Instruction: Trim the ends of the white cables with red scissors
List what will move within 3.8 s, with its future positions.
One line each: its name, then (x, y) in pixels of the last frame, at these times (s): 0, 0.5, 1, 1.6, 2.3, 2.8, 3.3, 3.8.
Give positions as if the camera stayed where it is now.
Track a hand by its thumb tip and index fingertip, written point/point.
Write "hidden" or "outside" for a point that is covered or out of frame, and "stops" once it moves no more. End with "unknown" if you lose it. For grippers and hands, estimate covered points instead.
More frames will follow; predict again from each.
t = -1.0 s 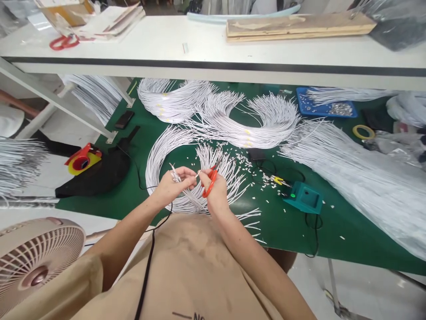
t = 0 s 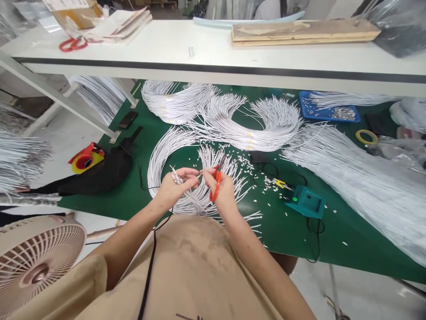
red-handled scissors: (216, 183) (209, 187) (210, 187) (223, 174) (214, 177) (208, 186) stops
right hand: (205, 171)/(201, 173) (211, 183)/(213, 186) (212, 184)/(215, 189) (213, 167)/(213, 162) (199, 170)/(196, 173) (202, 182)/(206, 182) (206, 185)/(209, 189) (204, 184)/(206, 187)

